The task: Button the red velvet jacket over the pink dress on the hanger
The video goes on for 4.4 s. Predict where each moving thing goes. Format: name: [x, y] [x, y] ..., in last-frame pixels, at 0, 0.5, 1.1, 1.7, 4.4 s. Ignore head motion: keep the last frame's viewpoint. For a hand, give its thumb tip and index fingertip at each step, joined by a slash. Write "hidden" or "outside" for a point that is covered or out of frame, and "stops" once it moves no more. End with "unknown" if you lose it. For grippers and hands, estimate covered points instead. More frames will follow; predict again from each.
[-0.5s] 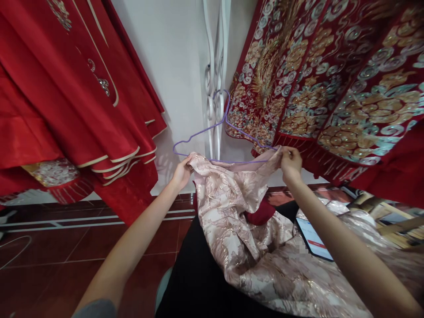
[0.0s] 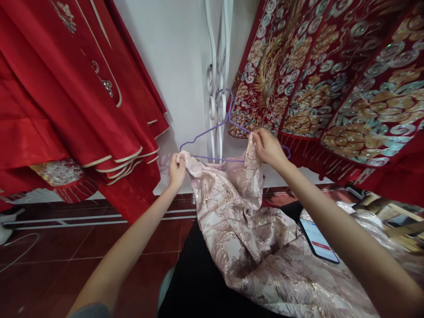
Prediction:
left hand: [183, 156]/[184, 157] [171, 159]/[171, 160] [173, 159]/[173, 160] [187, 140]/[187, 138] [192, 166]/[192, 166]
right hand: [255, 135]/[252, 137] [259, 132]/[256, 135] [258, 132]/[256, 135] [265, 137]/[263, 136] [252, 159]/[252, 157]

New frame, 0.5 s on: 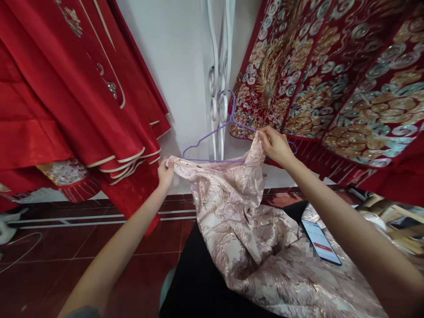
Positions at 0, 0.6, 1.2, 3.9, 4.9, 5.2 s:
red velvet jacket: hidden hidden hidden [266, 186] [272, 183] [274, 179]
left hand: [172, 159]/[173, 160] [174, 159]/[174, 161] [189, 141]/[188, 139] [194, 166]/[193, 167] [191, 165]/[192, 160] [190, 162]/[189, 157]
right hand: [260, 133]/[257, 136] [259, 133]/[257, 136] [266, 138]/[264, 137] [253, 160]/[253, 158] [269, 159]/[267, 156] [268, 149]/[267, 154]

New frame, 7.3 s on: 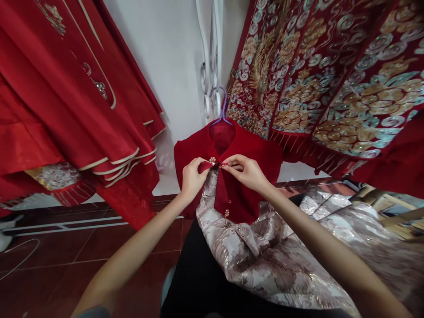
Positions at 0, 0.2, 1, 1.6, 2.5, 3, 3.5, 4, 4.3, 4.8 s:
left hand: [210, 167]/[210, 166] [212, 169]/[208, 167] [221, 166]/[218, 165] [223, 166]/[225, 165] [223, 195]/[227, 191] [197, 182]/[194, 175] [201, 178]/[197, 174] [200, 175]/[199, 172] stops
right hand: [225, 168]/[224, 164] [224, 166]/[223, 162] [221, 162]/[220, 158] [225, 164]/[222, 157] [211, 191]/[212, 180] [203, 176]/[202, 171] stops

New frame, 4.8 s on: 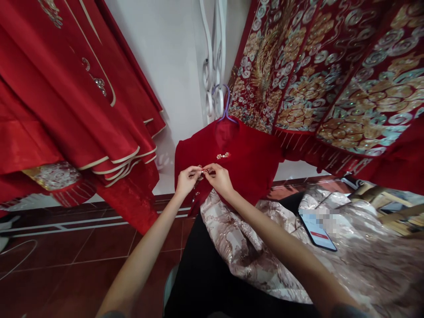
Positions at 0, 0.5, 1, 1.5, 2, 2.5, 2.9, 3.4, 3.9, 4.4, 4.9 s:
left hand: [202, 172]/[201, 169] [202, 206]/[201, 200] [200, 178]/[204, 172] [205, 176]/[209, 169] [199, 209]/[196, 202] [223, 219]/[225, 216] [219, 214]/[215, 211] [213, 206]/[211, 202] [212, 204]/[211, 201] stops
right hand: [206, 172]/[203, 169] [222, 200]/[220, 195] [225, 195]/[223, 192] [232, 191]/[229, 188] [223, 203]/[220, 196] [231, 197]/[233, 195] [222, 206]/[222, 204] [223, 206]/[220, 203] [219, 202]/[216, 199] [216, 199]/[215, 197] [226, 198]/[224, 195]

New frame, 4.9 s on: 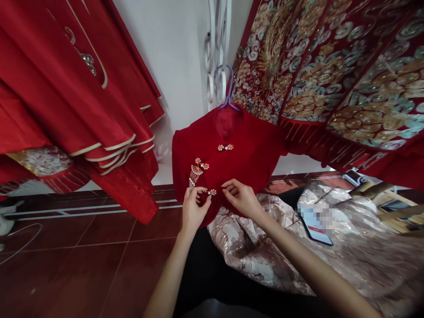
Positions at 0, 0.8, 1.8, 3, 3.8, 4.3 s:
red velvet jacket: [227, 160] [227, 161] [230, 162] [234, 161] [230, 136] [230, 131]
left hand: [208, 196]/[207, 191] [210, 197]/[210, 195] [203, 164]/[204, 165] [229, 151]/[228, 150] unknown
right hand: [223, 190]/[221, 187] [214, 200]/[215, 196] [226, 198]/[226, 193] [240, 201]/[237, 196] [239, 138]/[248, 134] [262, 136]/[264, 133]

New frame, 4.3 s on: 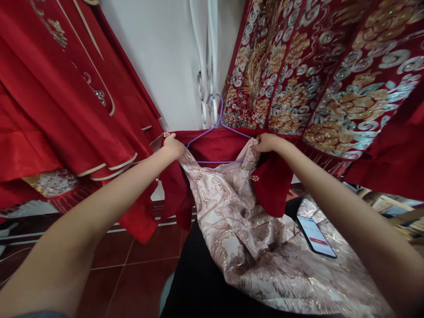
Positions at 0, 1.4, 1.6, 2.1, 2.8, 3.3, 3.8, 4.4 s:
red velvet jacket: [222, 148] [259, 205] stops
left hand: [192, 144]/[190, 147] [195, 156]/[198, 155] [193, 155]/[195, 154] [192, 156]/[195, 155] [193, 156]/[195, 155] [184, 158]/[186, 159] [167, 168]/[166, 165] [167, 166]/[167, 164]
right hand: [254, 150]/[255, 147] [267, 171]/[265, 170] [270, 171]/[268, 171] [282, 157]/[280, 157] [288, 150]/[282, 150] [250, 141]/[248, 140] [255, 138]/[253, 138] [254, 138]/[253, 138]

